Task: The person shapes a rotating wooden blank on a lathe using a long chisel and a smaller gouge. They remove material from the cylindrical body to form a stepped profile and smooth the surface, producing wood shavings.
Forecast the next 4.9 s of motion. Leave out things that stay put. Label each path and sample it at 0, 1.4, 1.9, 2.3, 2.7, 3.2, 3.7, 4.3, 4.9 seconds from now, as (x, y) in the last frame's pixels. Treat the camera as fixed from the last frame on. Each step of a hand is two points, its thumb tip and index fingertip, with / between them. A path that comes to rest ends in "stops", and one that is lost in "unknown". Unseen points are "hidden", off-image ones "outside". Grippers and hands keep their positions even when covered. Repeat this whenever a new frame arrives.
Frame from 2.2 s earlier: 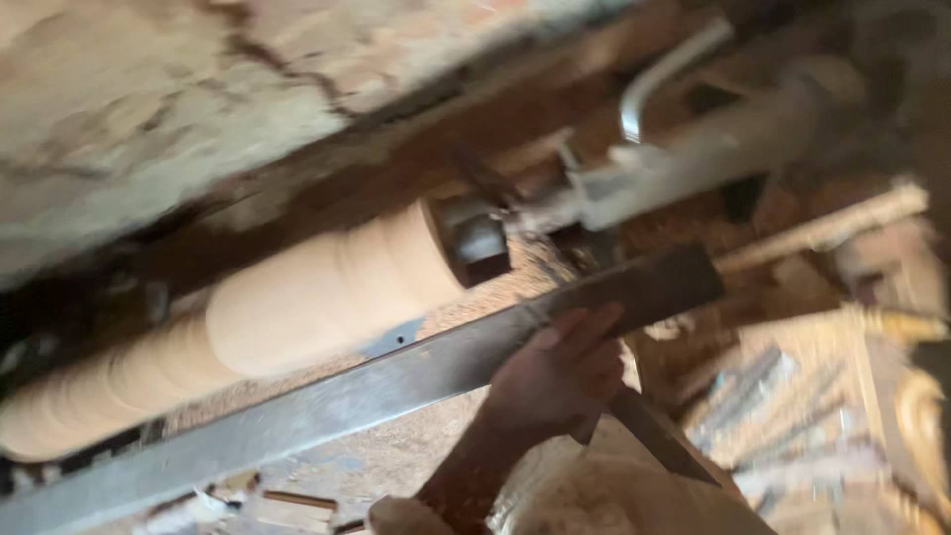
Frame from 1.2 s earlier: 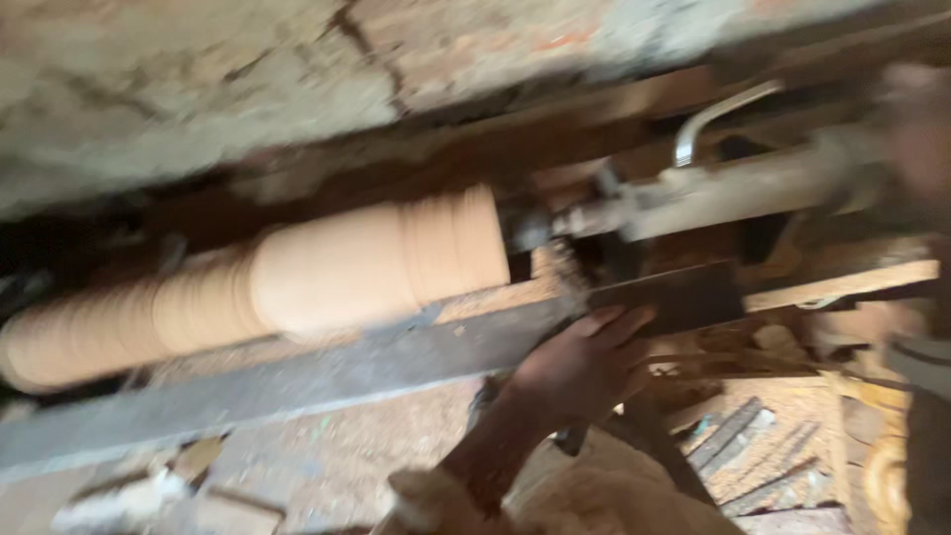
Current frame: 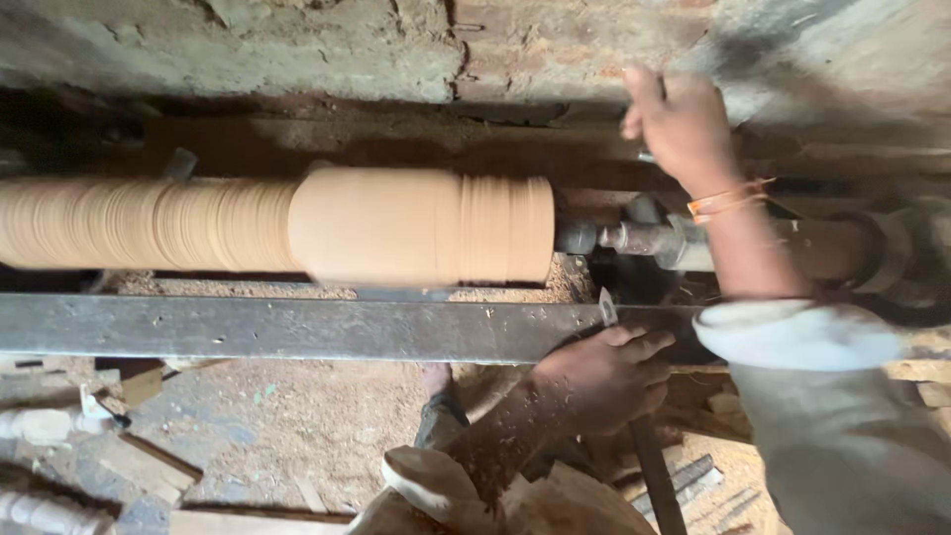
long dark metal chisel: (646, 443) (512, 509) (511, 503) (497, 496) (513, 502) (516, 503) (501, 491) (496, 486) (544, 514)
bent metal tailstock lever: (676, 158) (669, 188) stops
left hand: (639, 414)/(645, 390) (544, 417)/(547, 383) (549, 408)/(541, 373) (549, 401)/(547, 375) (552, 406)/(549, 376) (552, 397)/(545, 372) (547, 395)/(552, 371) (551, 391)/(550, 372) (555, 398)/(549, 375)
right hand: (626, 80)/(635, 121) outside outside outside outside outside outside outside outside

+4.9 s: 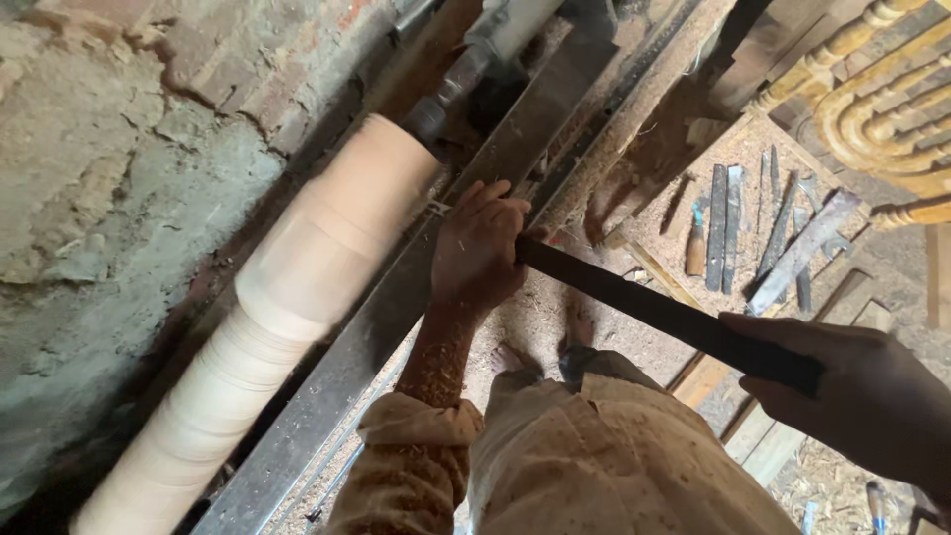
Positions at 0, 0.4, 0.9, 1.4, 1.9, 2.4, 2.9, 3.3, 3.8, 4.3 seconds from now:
long dark metal chisel: (624, 296) (601, 315) (623, 290) (612, 291) (626, 267) (607, 304) (623, 266) (618, 294) (618, 291) (624, 260)
right hand: (743, 388)/(732, 327) (699, 426)/(696, 359) (750, 378)/(746, 319) (742, 390)/(738, 333) (773, 344)/(752, 293) (723, 411)/(726, 344) (762, 340)/(746, 291) (744, 392)/(737, 329) (746, 389)/(742, 328) (764, 329)/(743, 275)

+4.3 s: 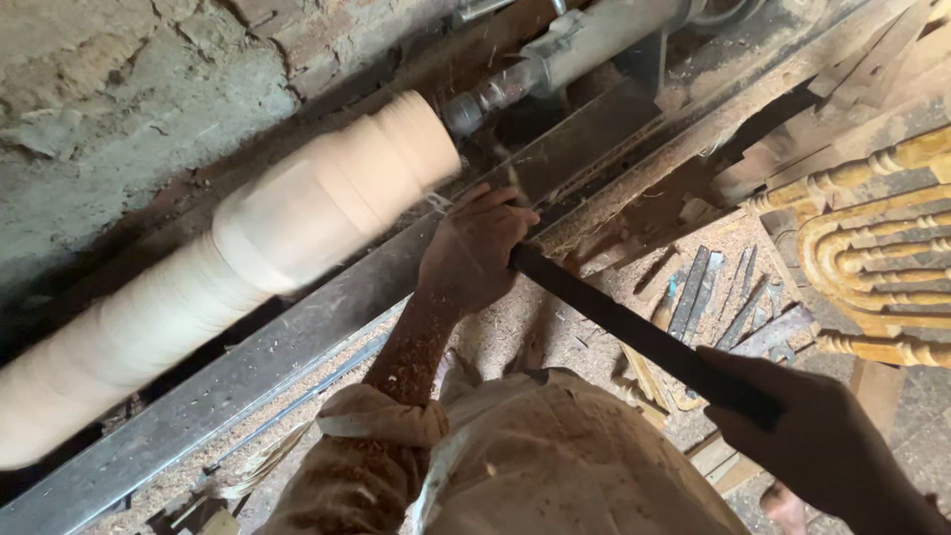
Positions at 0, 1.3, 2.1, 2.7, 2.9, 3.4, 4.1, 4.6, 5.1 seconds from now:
long dark metal chisel: (602, 309) (585, 330) (579, 345) (553, 359) (550, 359) (570, 339) (549, 372) (522, 386) (516, 392)
left hand: (526, 249)/(527, 228) (536, 250)/(530, 228) (530, 279)/(503, 265) (513, 281)/(502, 249) (504, 275)/(503, 248) (511, 269)/(501, 253) (504, 287)/(495, 271) (495, 304)/(476, 285) (492, 303)/(470, 289)
right hand: (709, 413)/(703, 356) (653, 451)/(667, 401) (666, 456)/(673, 390) (615, 485)/(637, 418) (608, 490)/(632, 426) (663, 458)/(670, 401) (611, 507)/(634, 440) (580, 529)/(603, 455) (574, 534)/(594, 460)

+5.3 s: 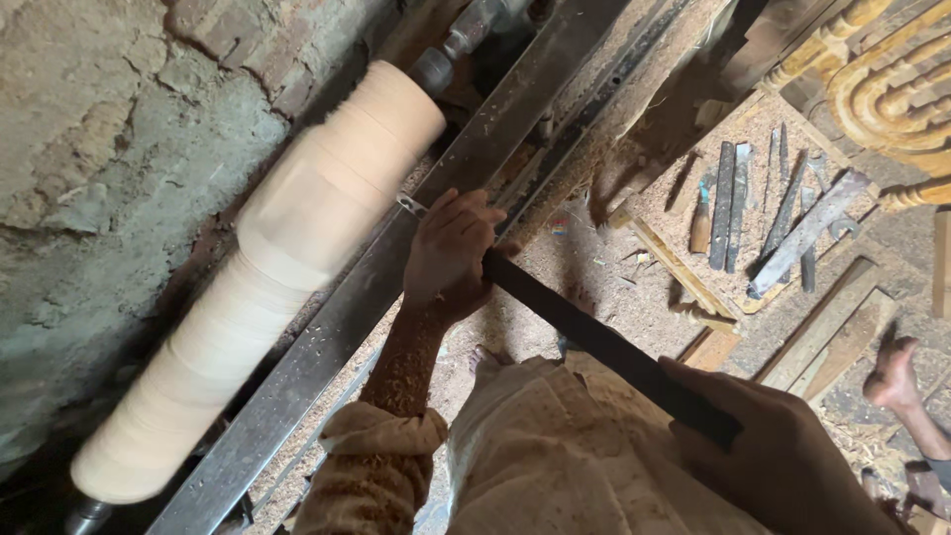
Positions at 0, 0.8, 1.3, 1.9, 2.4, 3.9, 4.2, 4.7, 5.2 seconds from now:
long dark metal chisel: (569, 321) (563, 325) (566, 316) (581, 295) (596, 268) (597, 270) (594, 263) (565, 304) (583, 282)
left hand: (514, 245)/(492, 238) (515, 242)/(500, 218) (516, 239)/(496, 224) (523, 219)/(510, 207) (526, 209)/(506, 195) (525, 208)/(505, 200) (521, 206)/(497, 208) (518, 217)/(497, 214) (525, 211)/(501, 205)
right hand: (680, 443)/(670, 371) (662, 446)/(660, 373) (666, 438)/(664, 365) (686, 415)/(688, 356) (724, 365)/(712, 304) (722, 360)/(706, 302) (721, 348)/(704, 293) (655, 433)/(659, 361) (703, 389)/(690, 326)

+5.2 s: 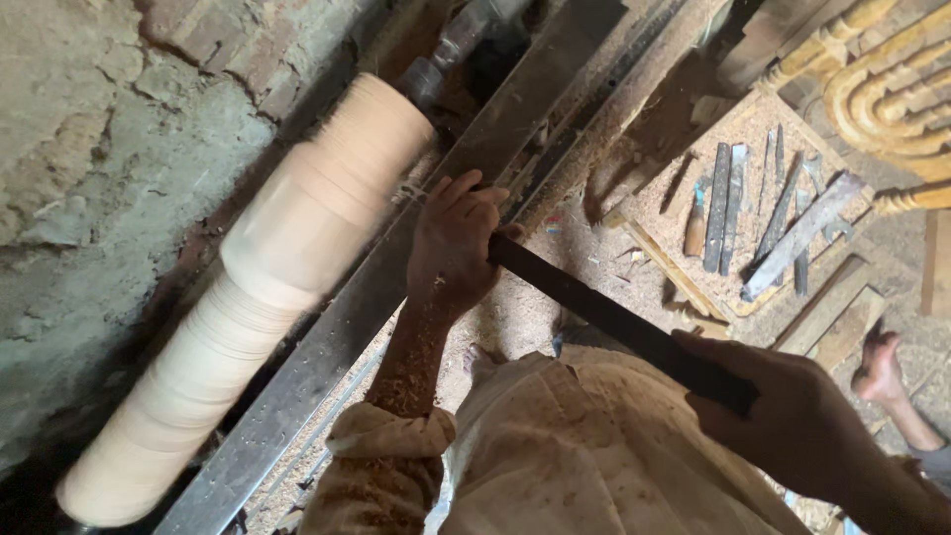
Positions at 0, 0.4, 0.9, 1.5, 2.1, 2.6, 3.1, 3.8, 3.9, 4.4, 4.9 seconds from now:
long dark metal chisel: (576, 297) (590, 270) (579, 297) (574, 306) (591, 269) (581, 295) (571, 316) (603, 261) (603, 256) (597, 283) (588, 309)
left hand: (519, 225)/(494, 219) (515, 219)/(492, 221) (512, 226)/(495, 217) (519, 229)/(500, 215) (509, 217)/(495, 219) (514, 226)/(500, 214) (517, 229)/(503, 213) (502, 221)/(501, 205) (499, 220)/(501, 203) (516, 216)/(507, 203) (521, 215)/(509, 202)
right hand: (696, 406)/(684, 342) (723, 348)/(699, 291) (689, 398)/(678, 330) (678, 421)/(679, 359) (724, 348)/(706, 293) (696, 398)/(686, 332) (663, 437)/(671, 369) (743, 336)/(726, 281) (745, 329)/(728, 276) (712, 382)/(712, 317) (682, 430)/(694, 366)

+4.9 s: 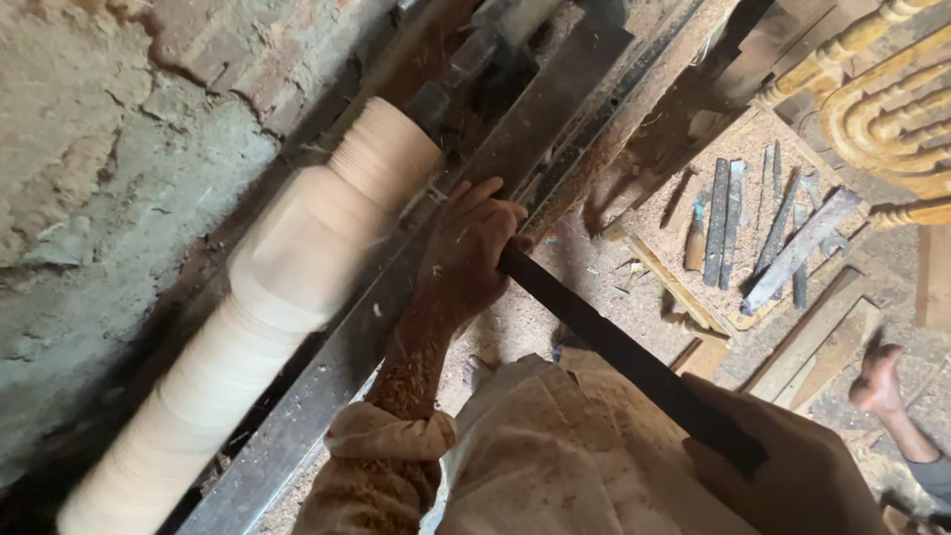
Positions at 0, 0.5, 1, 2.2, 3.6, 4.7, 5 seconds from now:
long dark metal chisel: (594, 330) (615, 277) (609, 310) (606, 269) (607, 305) (582, 317) (584, 314)
left hand: (527, 236)/(515, 224) (520, 231)/(517, 217) (529, 236)/(516, 224) (516, 237)/(515, 216) (544, 225)/(526, 215) (539, 228)/(528, 207) (539, 222)/(528, 204)
right hand: (688, 451)/(700, 386) (747, 358)/(736, 306) (725, 423)/(719, 357) (741, 334)/(729, 285) (708, 421)/(711, 356) (661, 451)/(674, 373) (672, 445)/(680, 382)

